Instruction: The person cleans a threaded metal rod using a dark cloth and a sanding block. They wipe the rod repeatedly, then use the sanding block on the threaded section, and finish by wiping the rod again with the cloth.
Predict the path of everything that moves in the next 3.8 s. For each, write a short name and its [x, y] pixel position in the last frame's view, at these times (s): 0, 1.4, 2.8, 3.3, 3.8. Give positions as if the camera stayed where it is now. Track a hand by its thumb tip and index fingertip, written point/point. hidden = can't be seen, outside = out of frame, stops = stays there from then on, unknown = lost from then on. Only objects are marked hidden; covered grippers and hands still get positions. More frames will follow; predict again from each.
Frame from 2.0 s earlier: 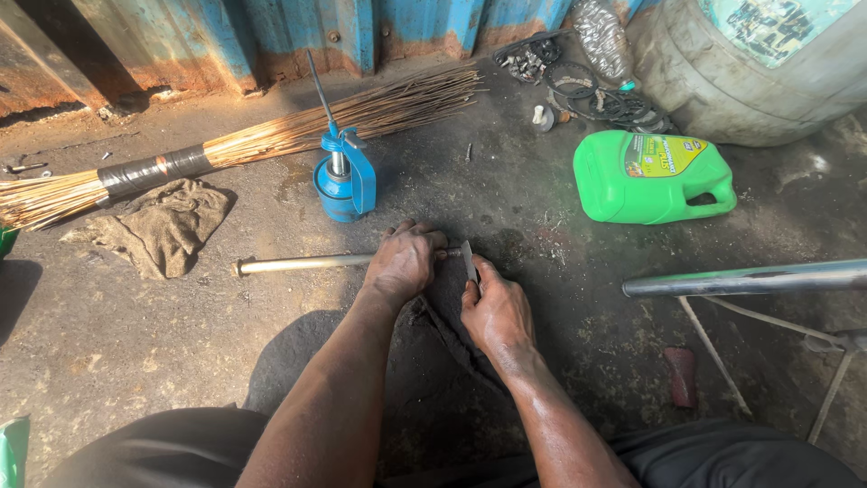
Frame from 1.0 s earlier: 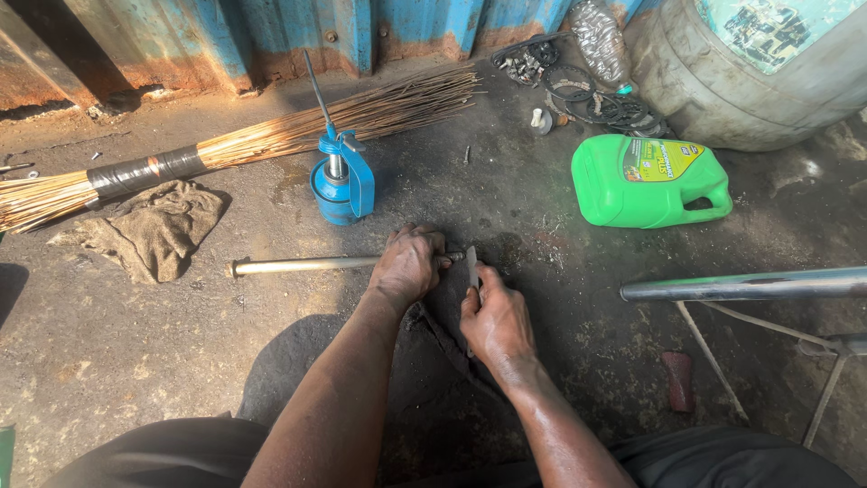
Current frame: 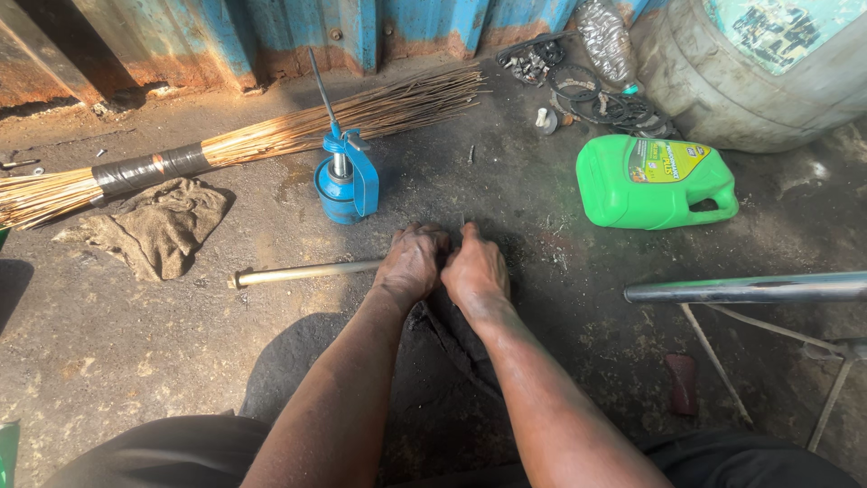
long threaded metal rod: [347, 268] [542, 221] [508, 333] [534, 338] [532, 324]
flat metal blade: hidden [757, 197] hidden hidden outside
left hand: [443, 255]/[448, 247] [553, 222]/[555, 217] [547, 204]/[557, 266] [556, 220]/[574, 288] [550, 210]/[562, 278]
right hand: [456, 262]/[469, 226] [641, 212]/[653, 211] [599, 206]/[598, 182] [609, 202]/[614, 196] [643, 204]/[648, 196]

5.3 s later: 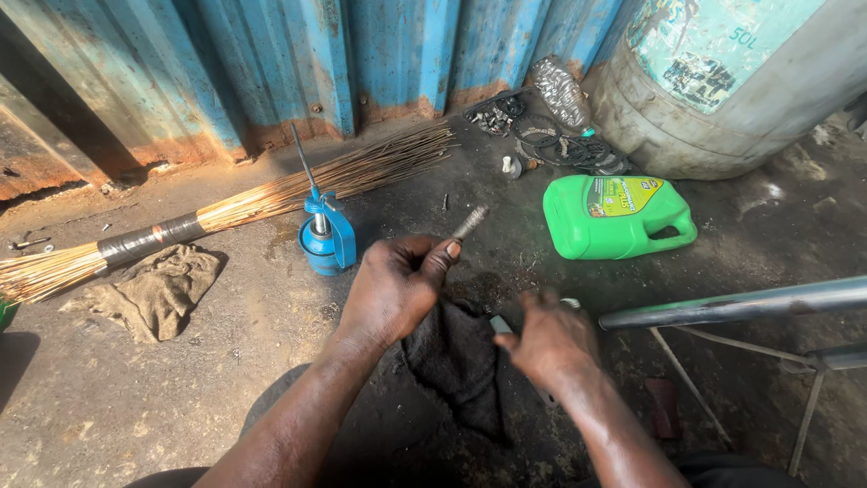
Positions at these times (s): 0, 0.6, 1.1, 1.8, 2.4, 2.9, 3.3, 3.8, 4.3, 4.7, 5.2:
long threaded metal rod: [444, 248] [316, 290] [336, 293] [326, 279] [337, 283] [459, 316] [326, 271] [355, 300] [507, 344] [511, 295] [460, 317]
dark cloth: [455, 359] [525, 319] [482, 334] [601, 284] [502, 337] [482, 329] [493, 367] [545, 317] [524, 390] [642, 289] [498, 325]
flat metal blade: [507, 333] [520, 396] stops
left hand: [452, 252]/[449, 263] [450, 262]/[438, 268] [443, 328]/[455, 304] [457, 276]/[459, 246] [472, 312]/[488, 285] [477, 314]/[472, 341] [487, 319]/[486, 287] [485, 277]/[467, 259] [501, 325]/[492, 373] [500, 284]/[505, 326] [466, 258]/[478, 306]
right hand: [501, 342]/[529, 304] [589, 256]/[574, 259] [502, 293]/[505, 296] [638, 221]/[621, 247] [529, 265]/[525, 291] [497, 315]/[504, 300] [544, 266]/[538, 266] [590, 259]/[564, 246] [563, 344]/[549, 315] [749, 211]/[733, 218] [510, 286]/[497, 264]

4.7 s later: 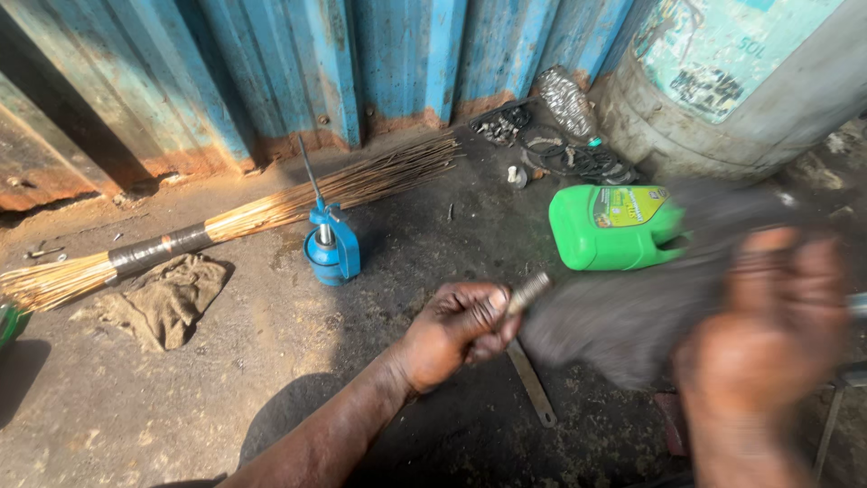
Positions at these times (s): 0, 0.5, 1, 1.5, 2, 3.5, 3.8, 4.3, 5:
long threaded metal rod: [512, 305] [462, 327] [448, 326] [398, 307] [401, 402] [425, 305] [477, 257] [530, 275] [413, 324]
dark cloth: [643, 298] [499, 336] [484, 360] [450, 389] [421, 372] [531, 322] [572, 317] [532, 300] [532, 323]
left hand: [501, 293]/[507, 336] [466, 268]/[479, 315] [464, 270]/[476, 224] [416, 207]/[448, 180] [505, 247]/[541, 230] [455, 249]/[464, 255] [487, 271]/[493, 241] [521, 289]/[519, 295] [513, 294]/[509, 271]
right hand: [752, 219]/[735, 226] [510, 296]/[497, 274] [464, 311]/[463, 283] [452, 321]/[448, 314] [443, 324]/[449, 314] [574, 281]/[567, 244] [617, 248]/[589, 234] [543, 273]/[530, 275] [564, 262]/[542, 255]

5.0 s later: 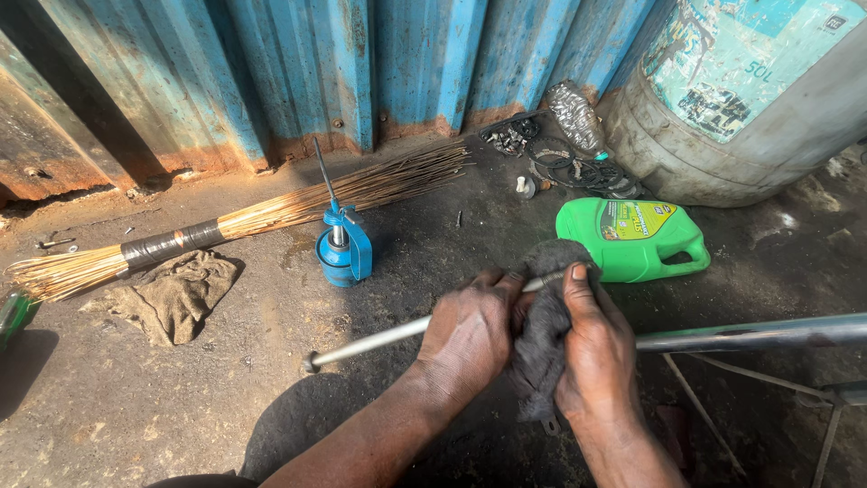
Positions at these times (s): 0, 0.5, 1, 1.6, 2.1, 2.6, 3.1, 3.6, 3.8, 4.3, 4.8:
long threaded metal rod: [427, 325] [480, 418] [409, 330] [413, 319] [435, 342] [461, 370] [353, 299] [333, 281] [351, 297] [365, 294] [409, 312]
dark cloth: [545, 328] [605, 355] [550, 326] [563, 326] [562, 357] [666, 270] [537, 401] [490, 294] [482, 382] [544, 336] [523, 344]
left hand: [527, 299]/[522, 276] [549, 332]/[575, 371] [527, 289]/[514, 299] [565, 310]/[530, 331] [575, 314]/[581, 370] [507, 273]/[505, 338] [505, 364]/[487, 344] [479, 300]/[475, 272] [478, 327]/[475, 315] [475, 288]/[467, 272] [502, 306]/[480, 259]
right hand: [577, 269]/[556, 262] [626, 303]/[598, 261] [580, 268]/[567, 259] [593, 269]/[581, 255] [575, 282]/[553, 276] [701, 260]/[728, 223] [541, 313]/[530, 331] [525, 326]/[525, 274] [498, 322]/[496, 297] [567, 278]/[581, 280] [575, 275]/[566, 261]

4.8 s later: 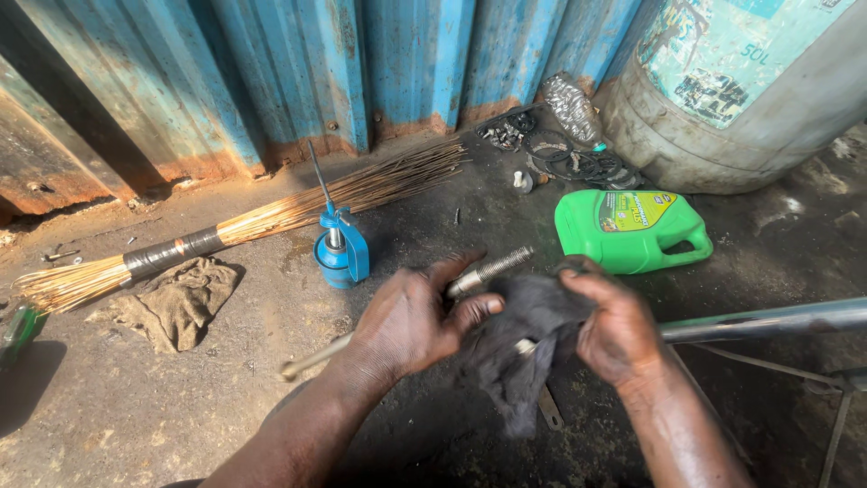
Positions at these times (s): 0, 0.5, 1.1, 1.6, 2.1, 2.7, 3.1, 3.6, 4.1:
long threaded metal rod: [406, 313] [461, 290] [459, 267] [503, 314] [398, 362] [455, 292] [466, 313] [485, 291] [467, 276]
dark cloth: [524, 342] [480, 357] [529, 345] [531, 291] [521, 335] [503, 405] stops
reddish sanding block: [685, 423] [685, 423] [685, 423] [685, 423] [685, 423] [685, 423] [678, 444] [622, 380] [533, 278]
left hand: [499, 305]/[476, 258] [476, 297]/[470, 302] [476, 267]/[462, 270] [502, 312]/[495, 343] [503, 319]/[511, 321] [466, 274]/[472, 298] [489, 289]/[500, 307] [503, 294]/[503, 288] [471, 276]/[467, 281]
right hand: [573, 271]/[565, 257] [483, 343]/[488, 313] [595, 260]/[568, 261] [547, 316]/[547, 270] [535, 301]/[536, 270] [639, 377]/[620, 341] [695, 444]/[636, 367] [675, 441]/[672, 418] [543, 279]/[557, 258]

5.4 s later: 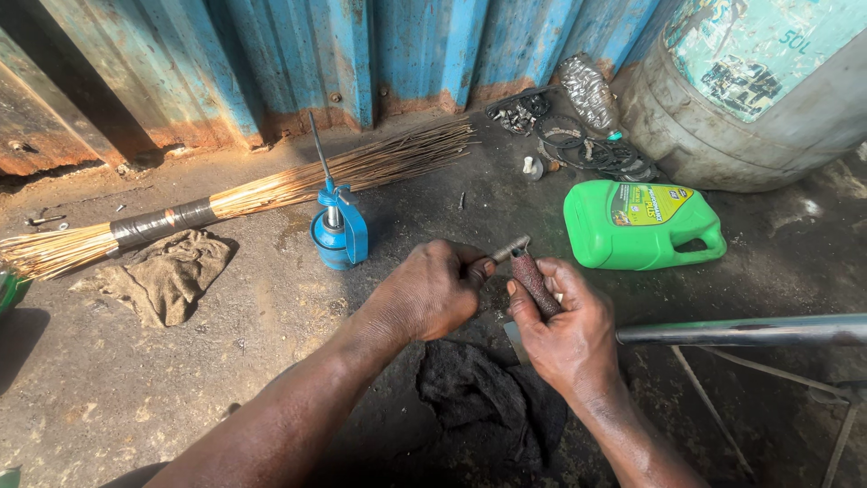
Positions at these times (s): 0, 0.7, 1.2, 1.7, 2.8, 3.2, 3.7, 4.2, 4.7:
long threaded metal rod: [490, 259] [352, 350] [364, 347] [363, 345] stops
dark cloth: [488, 400] [475, 392] [466, 334] stops
reddish sanding block: [532, 283] [514, 364] [523, 333] [480, 335] [482, 321] [474, 328] [473, 313] [480, 320] [474, 314]
left hand: [486, 266]/[487, 274] [443, 334]/[418, 325] [450, 315]/[433, 301] [439, 316]/[437, 311] [436, 328]/[445, 315] [441, 328]/[445, 321] [441, 331]/[448, 318] stops
right hand: [516, 289]/[528, 268] [492, 375]/[516, 358] [514, 309]/[514, 305] [477, 317]/[479, 305] [482, 316]/[483, 310] [477, 315]/[479, 306] stops

